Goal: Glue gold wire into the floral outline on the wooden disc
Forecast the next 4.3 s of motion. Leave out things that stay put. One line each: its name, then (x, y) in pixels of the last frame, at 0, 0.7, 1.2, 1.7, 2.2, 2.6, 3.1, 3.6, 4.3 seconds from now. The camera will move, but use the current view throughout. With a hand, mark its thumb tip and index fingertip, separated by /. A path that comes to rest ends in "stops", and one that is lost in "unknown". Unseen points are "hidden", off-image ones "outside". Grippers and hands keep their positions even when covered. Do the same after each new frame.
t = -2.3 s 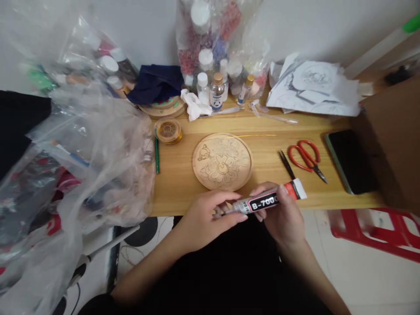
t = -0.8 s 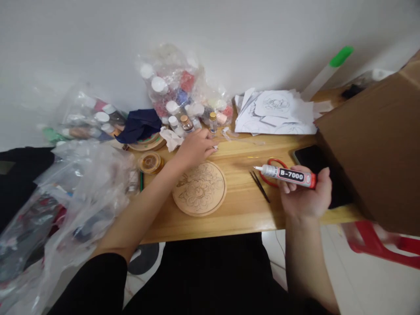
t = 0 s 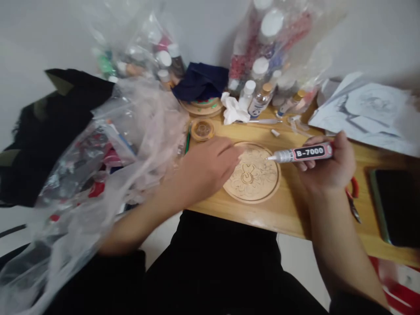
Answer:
B-7000 glue tube: (310, 152) (322, 155) (324, 153) (319, 153) (319, 152) (288, 151) (278, 158) (275, 162) (274, 164)
large translucent plastic bag of craft supplies: (115, 162) (121, 142) (120, 123) (106, 130) (161, 130) stops
left hand: (236, 161)/(242, 159) (133, 162)/(112, 142) (130, 130)/(128, 127) (128, 162)/(133, 152) (251, 142)/(256, 143) (244, 140)/(254, 142) (245, 141)/(253, 146) stops
right hand: (342, 129)/(309, 146) (364, 123)/(327, 149) (362, 128)/(326, 146) (354, 136)/(315, 146) (359, 132)/(315, 145) (313, 132)/(290, 147) (297, 140)/(278, 151) (290, 145)/(275, 155) (290, 148)/(274, 159)

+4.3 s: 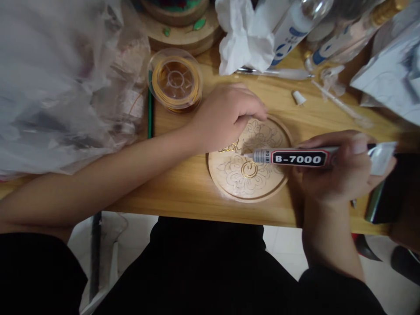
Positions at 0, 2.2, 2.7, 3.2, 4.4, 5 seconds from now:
B-7000 glue tube: (308, 158) (296, 166) (294, 164) (295, 166) (299, 163) (302, 162)
right hand: (352, 134)/(309, 150) (342, 152)/(296, 161) (339, 148)/(287, 157) (335, 146)/(287, 157) (354, 146)/(294, 155) (357, 144)/(298, 155)

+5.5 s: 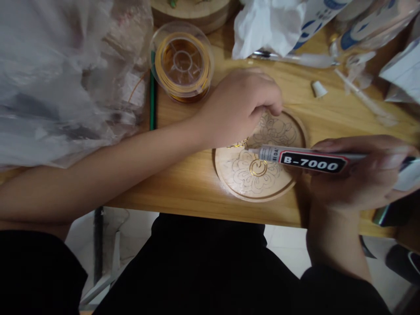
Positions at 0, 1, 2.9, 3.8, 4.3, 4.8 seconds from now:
B-7000 glue tube: (323, 162) (321, 162) (329, 164) (334, 164) (339, 159) (345, 158)

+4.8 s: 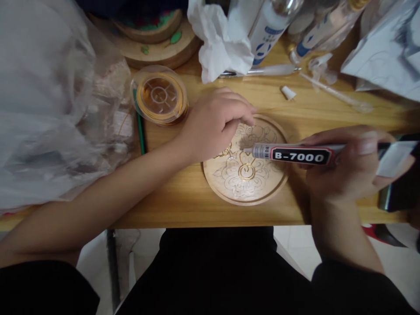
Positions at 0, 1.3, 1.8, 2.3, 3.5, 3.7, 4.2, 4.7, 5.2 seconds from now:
B-7000 glue tube: (312, 156) (316, 154) (314, 155) (320, 155) (327, 152) (326, 154) (326, 152) (324, 152) (328, 151)
right hand: (364, 130)/(297, 148) (369, 127)/(308, 145) (372, 129)/(307, 146) (368, 127)/(311, 150) (413, 123)/(324, 145) outside/(323, 148) (393, 121)/(317, 144) (373, 127)/(321, 145) (377, 123)/(321, 142)

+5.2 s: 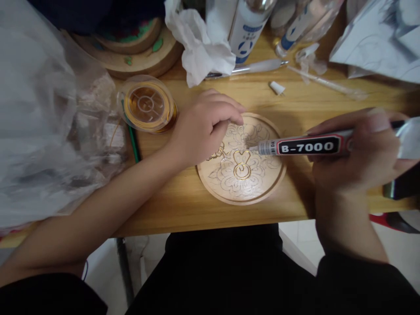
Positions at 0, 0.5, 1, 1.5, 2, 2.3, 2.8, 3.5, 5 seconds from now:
B-7000 glue tube: (318, 145) (322, 146) (323, 146) (325, 147) (326, 148) (326, 149) (368, 149) (319, 184) hidden
right hand: (363, 113)/(311, 136) (386, 110)/(318, 137) (367, 113)/(319, 135) (379, 111)/(320, 136) unknown

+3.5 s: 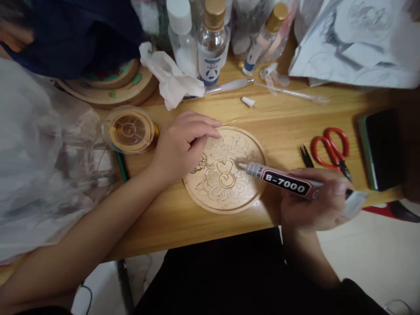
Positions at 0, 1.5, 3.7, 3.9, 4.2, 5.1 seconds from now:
B-7000 glue tube: (293, 186) hidden hidden (301, 191) stops

